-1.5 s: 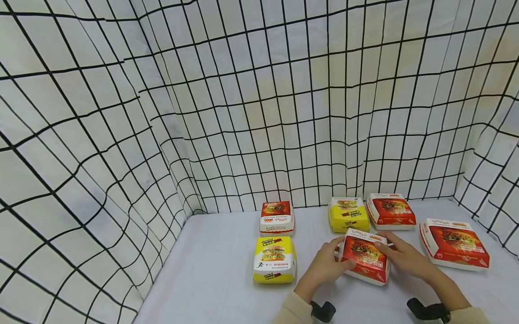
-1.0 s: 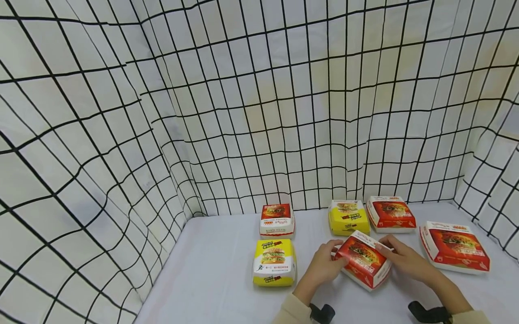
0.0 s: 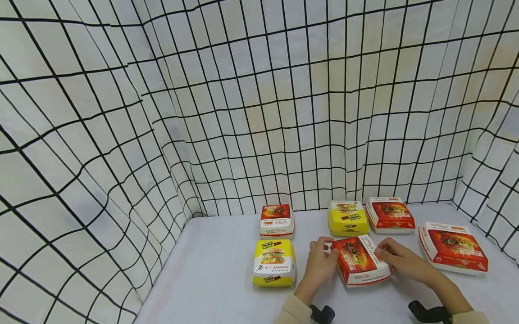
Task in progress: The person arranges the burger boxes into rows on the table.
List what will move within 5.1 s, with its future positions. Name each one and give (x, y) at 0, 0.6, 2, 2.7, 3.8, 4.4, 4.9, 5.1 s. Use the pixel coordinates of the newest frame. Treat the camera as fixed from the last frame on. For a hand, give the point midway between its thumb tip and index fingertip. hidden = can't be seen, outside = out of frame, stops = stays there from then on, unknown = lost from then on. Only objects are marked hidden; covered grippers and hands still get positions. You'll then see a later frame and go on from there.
red and white burger box: (360, 261) (359, 260) (353, 257) (351, 257) (348, 258) stops
right hand: (365, 250) (363, 246) (360, 247) (357, 254) (354, 250) stops

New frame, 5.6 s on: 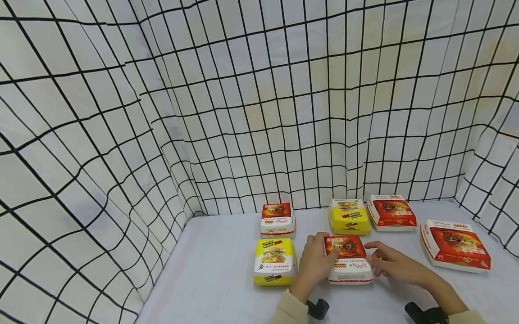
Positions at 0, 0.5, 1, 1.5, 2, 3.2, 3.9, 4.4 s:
left hand: (324, 241) (324, 238) (320, 230) (315, 217) (320, 195) (328, 207) (324, 216) (322, 215)
right hand: (353, 252) (358, 246) (364, 240) (359, 224) (346, 204) (345, 211) (342, 217) (340, 220)

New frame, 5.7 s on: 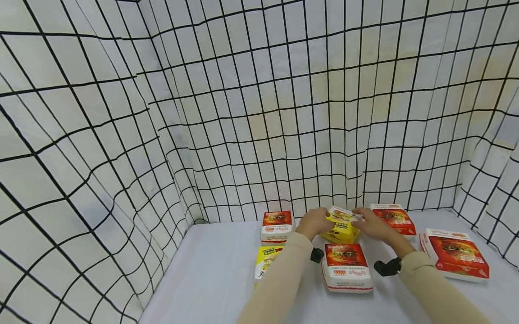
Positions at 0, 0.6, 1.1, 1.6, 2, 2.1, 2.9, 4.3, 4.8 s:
right hand: (340, 217) (338, 222) (338, 225) (339, 227) (340, 229) (341, 228) (339, 214) (339, 221) (339, 222)

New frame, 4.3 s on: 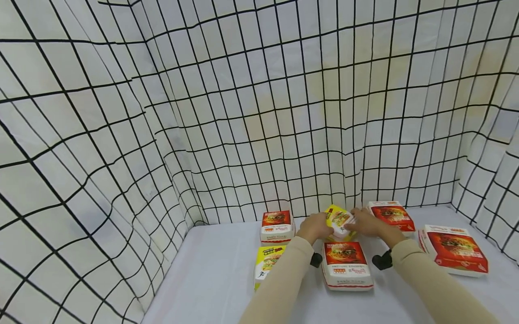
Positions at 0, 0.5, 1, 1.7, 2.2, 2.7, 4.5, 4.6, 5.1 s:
left hand: (320, 225) (322, 223) (320, 222) (316, 219) (314, 216) (332, 207) unknown
right hand: (337, 220) (337, 221) (339, 224) (338, 226) (341, 223) (361, 223) (458, 232) (456, 232) (454, 234)

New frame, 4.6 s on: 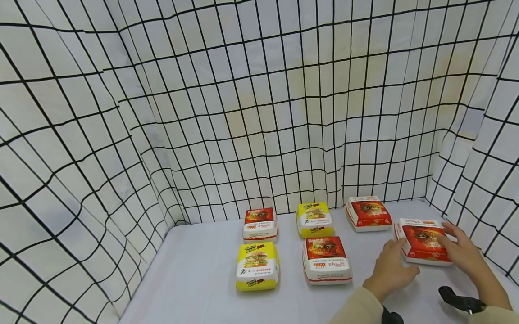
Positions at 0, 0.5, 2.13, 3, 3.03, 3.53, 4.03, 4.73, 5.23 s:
red and white burger box: (424, 241) (424, 246) (415, 253) (409, 255) (409, 255) (408, 258) (407, 259) stops
left hand: (402, 252) (401, 252) (392, 253) (385, 252) (384, 252) (380, 251) stops
right hand: (429, 225) (427, 227) (412, 236) unknown

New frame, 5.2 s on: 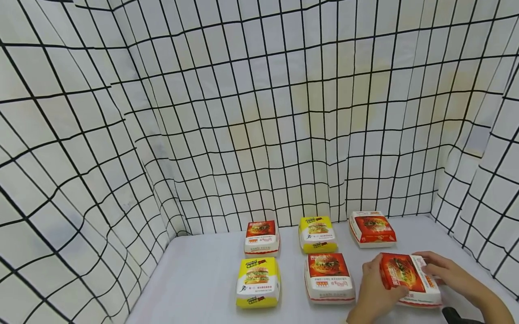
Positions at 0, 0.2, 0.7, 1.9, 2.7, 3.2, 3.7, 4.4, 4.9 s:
red and white burger box: (410, 280) (408, 278) (406, 276) (405, 274) (406, 274) (406, 272) (404, 271) (399, 269) (399, 269)

